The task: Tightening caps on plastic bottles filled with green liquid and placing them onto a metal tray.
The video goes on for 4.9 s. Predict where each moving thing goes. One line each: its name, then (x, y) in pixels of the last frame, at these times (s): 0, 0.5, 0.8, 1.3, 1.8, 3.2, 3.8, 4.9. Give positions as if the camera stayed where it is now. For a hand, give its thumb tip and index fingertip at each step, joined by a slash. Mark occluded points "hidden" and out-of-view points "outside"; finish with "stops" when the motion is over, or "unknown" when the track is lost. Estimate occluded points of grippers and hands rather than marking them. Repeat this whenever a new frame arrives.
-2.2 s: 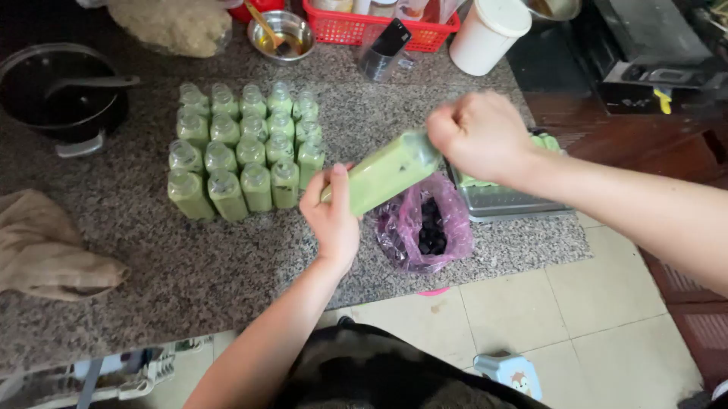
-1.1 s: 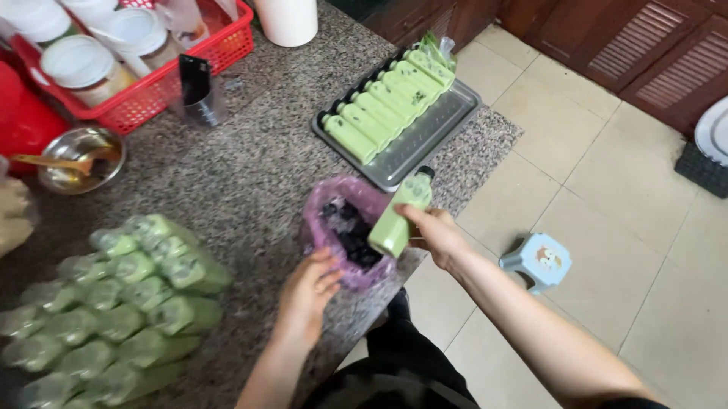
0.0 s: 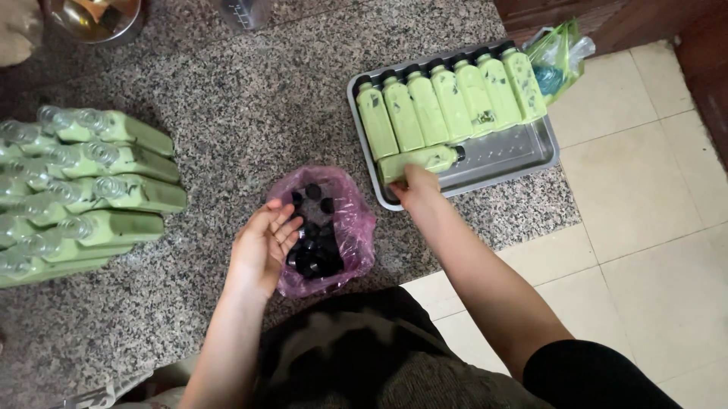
plastic bottle of green liquid: (15, 249) (15, 249) (15, 249) (4, 235) (46, 283) (204, 282) (202, 281) (184, 309)
black bottle cap: hidden hidden hidden hidden hidden hidden (292, 256) (62, 377)
left hand: (277, 213)/(276, 206) (213, 230)/(212, 218) (77, 263)/(51, 269) (20, 252)/outside (56, 289)/(4, 280) (219, 294)/(185, 263) (212, 309)/(184, 269) (167, 366)/(145, 304)
right hand: (409, 170)/(406, 168) (351, 178)/(362, 164) (206, 205)/(201, 196) (182, 231)/(181, 225) (332, 216)/(337, 208) (297, 197)/(297, 195) (276, 269)/(288, 249) (76, 402)/(46, 356)

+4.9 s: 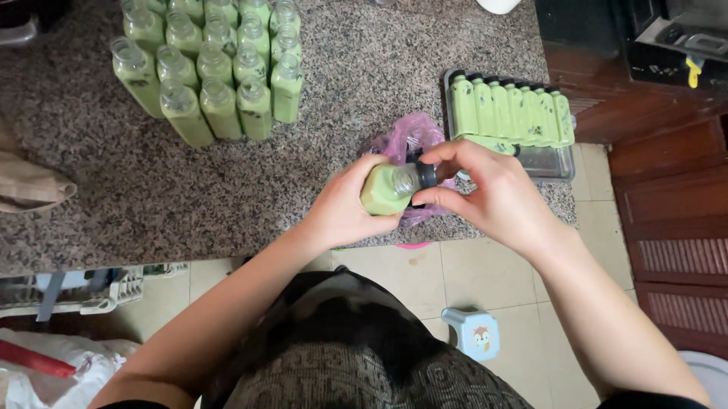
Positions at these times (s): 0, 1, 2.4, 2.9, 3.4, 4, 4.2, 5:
plastic bottle of green liquid: (384, 191) (387, 212) (392, 269) (406, 190) (409, 211) (412, 201) (413, 197) (420, 200)
black bottle cap: (425, 175) (442, 179) (462, 209) (463, 157) (475, 177) (484, 168) (476, 167) (476, 169)
left hand: (397, 221)/(393, 168) (403, 245)/(412, 202) (381, 275)/(447, 276) (430, 227)/(432, 159) (424, 248)/(444, 197) (428, 241)/(442, 182) (429, 236)/(439, 175) (437, 237)/(435, 181)
right hand: (419, 198)/(425, 155) (454, 196)/(427, 168) (476, 234)/(438, 192) (465, 183)/(443, 140) (498, 236)/(451, 184) (505, 204)/(460, 156) (495, 199)/(455, 159) (477, 204)/(462, 150)

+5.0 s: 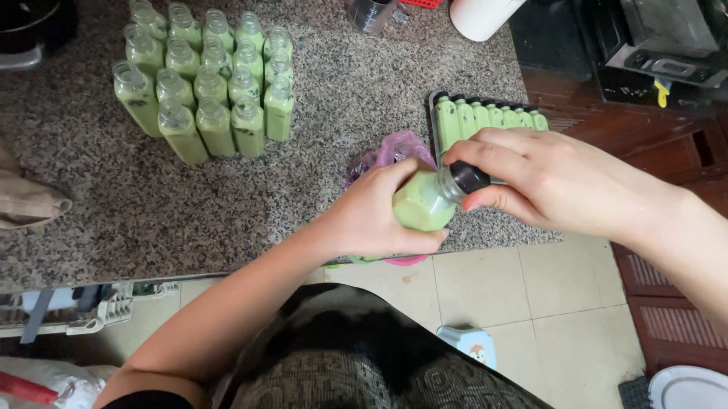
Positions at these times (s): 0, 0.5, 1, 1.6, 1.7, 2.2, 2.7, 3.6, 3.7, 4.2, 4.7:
plastic bottle of green liquid: (417, 207) (422, 210) (423, 228) (420, 260) (415, 273) (439, 208) (423, 241) (429, 185) (433, 178) (420, 160) (444, 171)
black bottle cap: (469, 176) (470, 184) (465, 205) (481, 235) (486, 244) (470, 181) (472, 194) (509, 168) (516, 165) (507, 155) (501, 148)
left hand: (434, 241)/(431, 189) (435, 242)/(434, 186) (436, 259)/(448, 218) (430, 285)/(465, 260) (423, 288)/(461, 284) (455, 238)/(454, 180) (445, 262)/(463, 224) (392, 160)/(412, 175) (388, 152)/(399, 166) (383, 132)/(387, 146) (405, 155)/(399, 170)
right hand: (470, 209)/(455, 159) (456, 201)/(480, 163) (448, 210)/(474, 183) (469, 245)/(486, 211) (474, 259)/(486, 217) (453, 179)/(483, 166) (464, 206)/(461, 184) (487, 155)/(515, 139) (501, 146)/(521, 149) (487, 138)/(477, 169) (468, 181)/(454, 185)

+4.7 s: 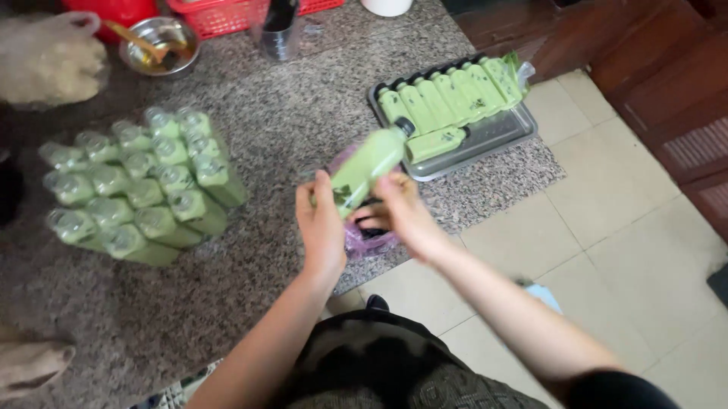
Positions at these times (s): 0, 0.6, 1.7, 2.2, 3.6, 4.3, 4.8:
plastic bottle of green liquid: (366, 170) (503, 138) (487, 105) stops
plastic bottle of green liquid: (141, 247) (141, 247) (141, 247) (141, 247) (210, 246) stops
black bottle cap: (404, 126) (539, 122) (517, 97) (517, 97) hidden hidden hidden
black bottle cap: hidden hidden hidden hidden (154, 244) (170, 245) (171, 248)
left hand: (319, 175)/(326, 188) (373, 194)/(369, 190) (328, 216)/(323, 206) (214, 256)/(206, 238) (224, 254)/(194, 227) stops
right hand: (384, 174)/(386, 177) (502, 127)/(505, 142) (405, 143)/(403, 144) (361, 187)/(360, 187) (155, 256)/(142, 234) (174, 249)/(164, 231) (177, 254)/(164, 235)

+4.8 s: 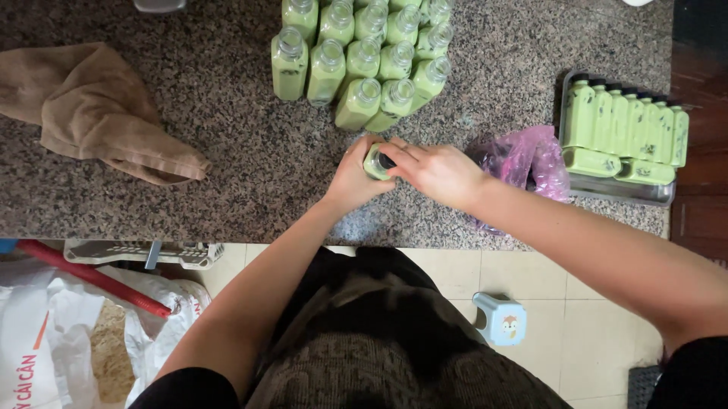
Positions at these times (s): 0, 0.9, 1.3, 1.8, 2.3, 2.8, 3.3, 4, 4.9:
plastic bottle of green liquid: (378, 164) (426, 182) (469, 214) (499, 267) (540, 213) (541, 223) (541, 228) (550, 292) (522, 232)
black bottle cap: (387, 160) (461, 177) (531, 195) (586, 236) (620, 212) (632, 229) (611, 233) (645, 261) (592, 205)
left hand: (394, 181)/(386, 144) (445, 212)/(437, 162) (497, 245)/(500, 191) (521, 290)/(557, 267) (547, 253)/(552, 187) (556, 266)/(574, 198) (554, 265)/(571, 206) (572, 324)/(616, 292) (543, 269)/(566, 219)
right hand: (389, 170)/(387, 144) (461, 194)/(446, 165) (531, 225)/(523, 179) (594, 266)/(572, 230) (607, 248)/(635, 192) (660, 254)/(630, 218) (632, 256)/(619, 212) (668, 287)/(639, 246) (635, 304)/(628, 196)

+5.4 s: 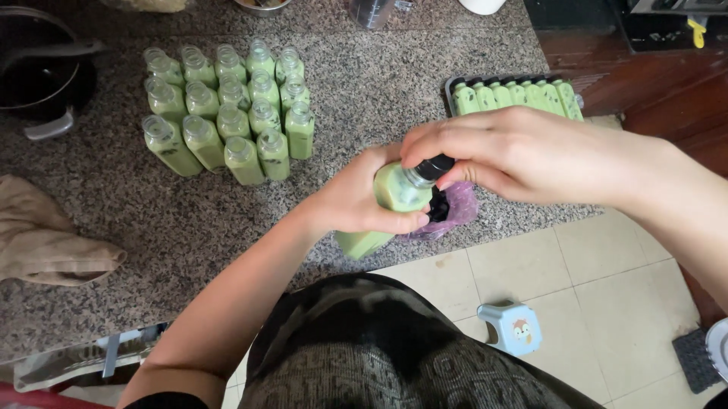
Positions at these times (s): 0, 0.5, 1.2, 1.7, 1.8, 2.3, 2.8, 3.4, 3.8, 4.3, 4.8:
plastic bottle of green liquid: (392, 200) (394, 193) (389, 200) (395, 173) (395, 183) (392, 199) (390, 193) (394, 171) (396, 177) stops
black bottle cap: (435, 166) (430, 166) (425, 166) (426, 143) (424, 154) (439, 173) (426, 158) (423, 136) (426, 140) (425, 153) (421, 155)
left hand: (415, 222)/(423, 180) (418, 218)/(422, 168) (413, 225)/(422, 187) (417, 199)/(397, 154) (419, 211)/(406, 162) (411, 229)/(423, 188) (411, 217)/(421, 159) (419, 195)/(399, 143) (420, 202)/(407, 155) stops
right hand: (465, 178)/(413, 158) (442, 194)/(413, 153) (426, 191)/(401, 162) (402, 145)/(429, 127) (394, 170)/(424, 145) (455, 192)/(428, 178) (443, 181)/(409, 140) (416, 162)/(419, 119) (417, 161)/(463, 147) (448, 175)/(407, 139) (421, 176)/(414, 142)

